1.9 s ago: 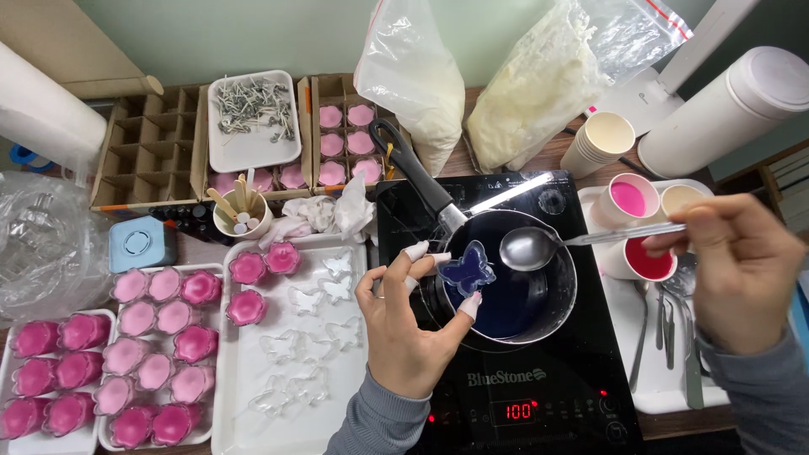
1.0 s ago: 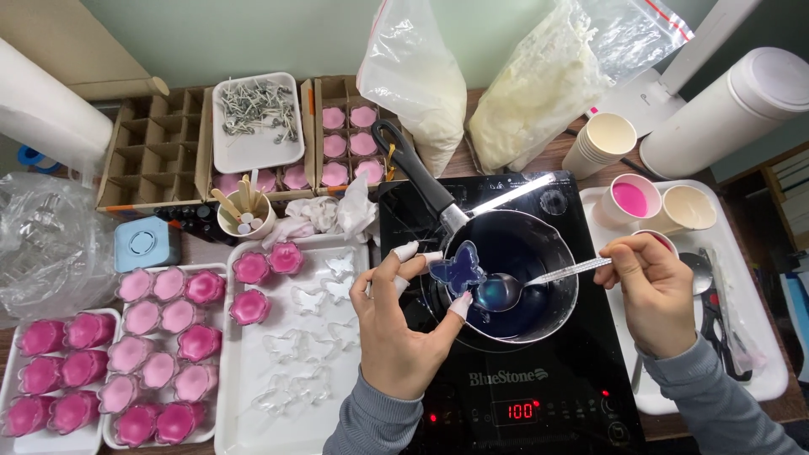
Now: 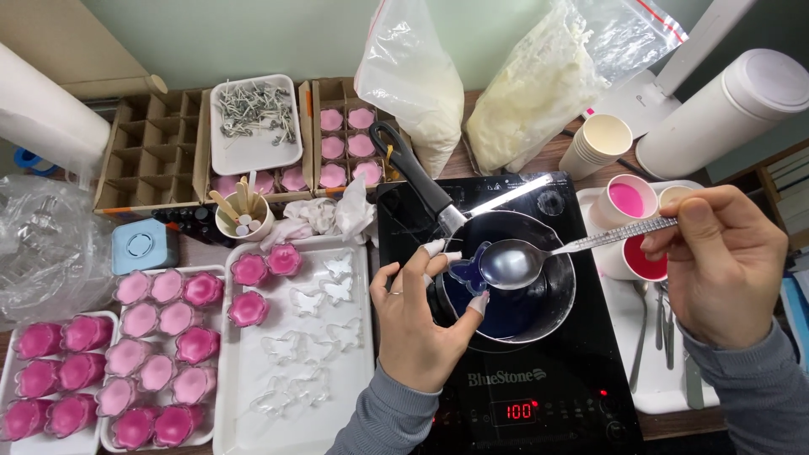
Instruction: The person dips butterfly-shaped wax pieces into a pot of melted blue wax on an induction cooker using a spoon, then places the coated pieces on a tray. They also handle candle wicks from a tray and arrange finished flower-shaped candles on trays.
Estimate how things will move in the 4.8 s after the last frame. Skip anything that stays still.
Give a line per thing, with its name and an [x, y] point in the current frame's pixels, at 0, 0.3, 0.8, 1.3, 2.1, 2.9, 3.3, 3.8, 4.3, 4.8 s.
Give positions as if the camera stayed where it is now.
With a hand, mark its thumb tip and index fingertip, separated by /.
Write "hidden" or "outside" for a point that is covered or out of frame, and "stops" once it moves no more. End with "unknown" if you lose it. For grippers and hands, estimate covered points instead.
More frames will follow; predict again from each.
metal spoon: [584, 244] [582, 244] [591, 250] [586, 236] [568, 298] [593, 300] [518, 327] [431, 367] [393, 387] [380, 399]
clear butterfly-shaped mold: [470, 272] [467, 272] [470, 273] [469, 272] [455, 278] [462, 285] [408, 323] [335, 381] [319, 398] [328, 400]
left hand: [481, 300]/[430, 247] [481, 301]/[433, 247] [483, 301]/[434, 247] [478, 302]/[423, 247] [462, 310]/[404, 258] [474, 318]/[419, 262] [435, 356]/[375, 304] [360, 405]/[303, 373] [333, 421]/[293, 390] [338, 424]/[307, 387]
right hand: [692, 204]/[673, 209] [693, 203]/[675, 213] [716, 221]/[706, 226] [698, 207]/[671, 221] [642, 322]/[643, 312] [725, 314]/[700, 314] [631, 329]/[614, 325] [519, 364]/[512, 355] [455, 389]/[456, 368] [434, 392]/[438, 378]

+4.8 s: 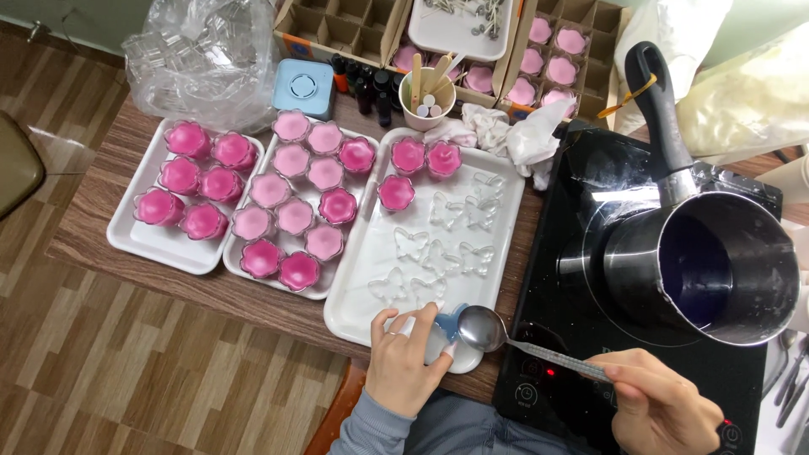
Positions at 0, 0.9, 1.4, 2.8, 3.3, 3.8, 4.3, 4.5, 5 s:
metal spoon: [536, 350] [514, 354] [512, 354] [518, 351] [519, 352] [540, 344] [606, 353] [639, 362] outside
clear butterfly-shaped mold: [430, 291] [430, 291] [430, 291] [430, 291] [431, 294] [430, 302] [499, 316] [536, 327] [659, 335]
left hand: [448, 348]/[433, 302] [448, 344]/[439, 304] [445, 344]/[443, 304] [419, 317]/[424, 272] [423, 313]/[419, 262] [427, 329]/[406, 275] [495, 347]/[471, 295] [533, 352]/[500, 289] [629, 362]/[625, 285]
right hand: [620, 371]/[620, 358] [556, 390]/[557, 378] [549, 391]/[552, 378] [563, 375]/[566, 364] [564, 376]/[568, 368] [601, 366]/[603, 359] [732, 395]/[717, 380] [790, 413]/[757, 407] outside

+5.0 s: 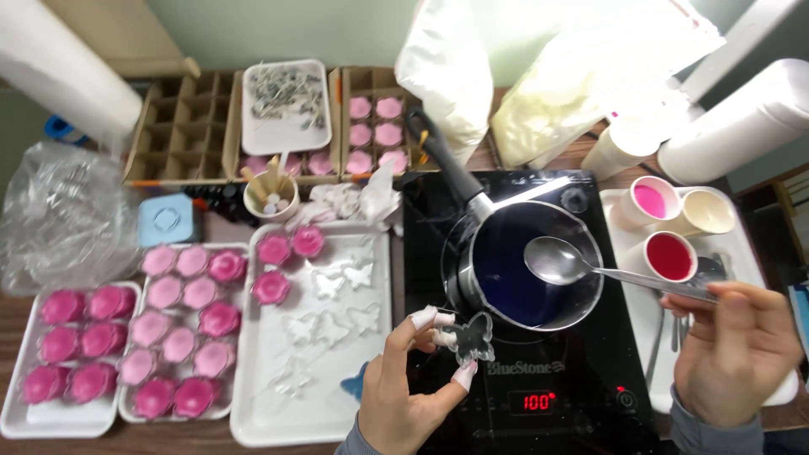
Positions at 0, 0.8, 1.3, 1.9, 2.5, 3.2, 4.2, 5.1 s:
metal spoon: [624, 276] [570, 278] [573, 276] [625, 253] [630, 255] [625, 280] [599, 262] [563, 275]
clear butterfly-shaped mold: [469, 339] [456, 317] [457, 297] [521, 267] [524, 259] [523, 263] [499, 260] [491, 255]
left hand: [467, 368]/[426, 307] [457, 346]/[405, 300] [459, 326]/[401, 272] [524, 292]/[479, 236] [534, 288]/[495, 236] [534, 289]/[496, 240] [500, 289]/[459, 247] [494, 283]/[445, 240]
right hand: [734, 296]/[715, 298] [626, 273]/[618, 263] [648, 271]/[635, 265] [735, 244]/[713, 242] [746, 243]/[727, 241] [752, 301]/[747, 288] [678, 258]/[670, 249] [633, 262]/[621, 255]

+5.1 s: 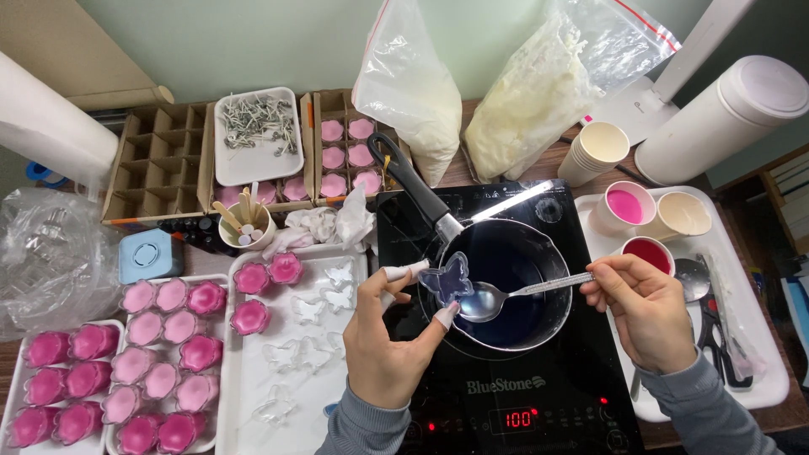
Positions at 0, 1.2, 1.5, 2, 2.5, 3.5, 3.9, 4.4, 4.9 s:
metal spoon: [537, 288] [577, 265] [576, 263] [582, 259] [597, 251] [546, 281] [550, 275] [595, 241] [577, 249]
clear butterfly-shaped mold: [446, 279] [473, 276] [474, 277] [477, 280] [477, 281] [464, 277] [456, 273] [473, 275] [476, 274]
left hand: [452, 308]/[398, 268] [485, 305]/[439, 262] [486, 305]/[443, 262] [488, 308]/[445, 264] [490, 308]/[445, 263] [470, 303]/[414, 254] [464, 301]/[408, 252] [478, 302]/[432, 251] [489, 301]/[447, 249]
right hand: [604, 271]/[593, 265] [672, 238]/[660, 232] [676, 229]/[662, 230] [685, 220]/[674, 218] [715, 213]/[702, 222] [598, 263]/[591, 254] [620, 252]/[609, 247] [687, 211]/[673, 209] [669, 213]/[658, 211]

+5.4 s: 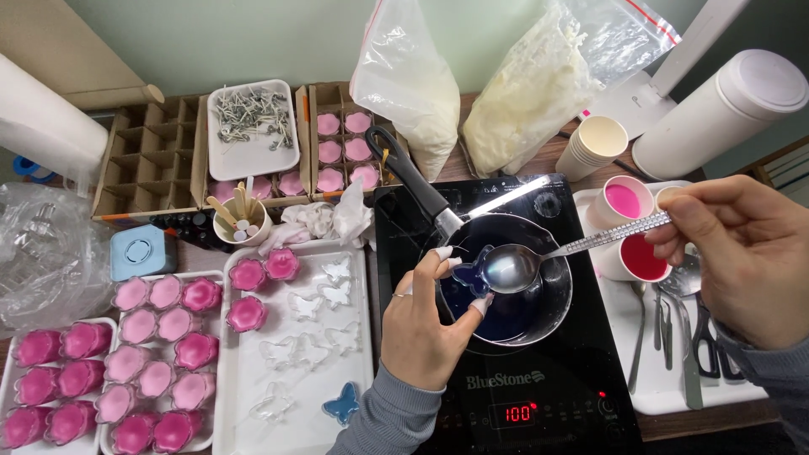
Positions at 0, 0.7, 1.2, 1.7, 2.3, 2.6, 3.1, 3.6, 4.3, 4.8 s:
metal spoon: [582, 245] [586, 267] [588, 265] [575, 240] [538, 249] [529, 253] [521, 257] [528, 251] stops
clear butterfly-shaped mold: [473, 273] [478, 279] [478, 279] [473, 284] [468, 294] [460, 299] [449, 308] [425, 327] [355, 384] [301, 411]
left hand: [485, 300]/[442, 249] [487, 303]/[439, 252] [488, 304]/[434, 247] [479, 312]/[424, 257] [474, 324]/[421, 268] [466, 330]/[410, 273] [456, 336]/[399, 283] [430, 358]/[370, 305] [356, 415]/[306, 364] [300, 437]/[266, 398]
right hand: [680, 203]/[671, 201] [699, 256]/[694, 236] [683, 298]/[675, 287] [653, 210]/[648, 210] [585, 223]/[577, 216] [576, 229]/[568, 219] [565, 235]/[560, 222] [478, 352]/[468, 295] [370, 411]/[355, 357] [309, 440]/[302, 386]

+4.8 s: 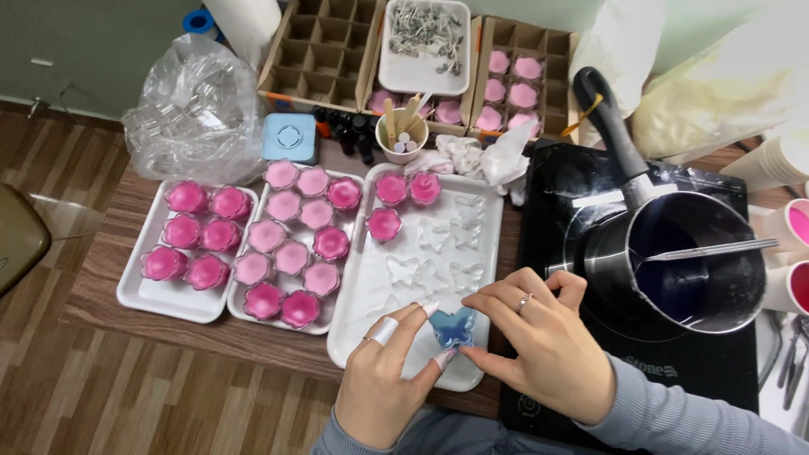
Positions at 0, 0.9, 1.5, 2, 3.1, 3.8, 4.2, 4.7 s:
clear butterfly-shaped mold: [453, 327] [427, 340] [429, 335] stops
left hand: [445, 351]/[425, 305] [421, 359]/[407, 315] [420, 355]/[408, 300] [421, 352]/[410, 297] [392, 211]/[380, 181] [386, 156]/[386, 142] [382, 156]/[380, 141] [395, 166]/[381, 142]
right hand: [463, 355]/[469, 304] [436, 359]/[434, 321] [439, 353]/[434, 314] [442, 351]/[438, 314] [431, 193]/[430, 183] [399, 109]/[399, 96] [395, 102]/[398, 98] [410, 93]/[415, 85]

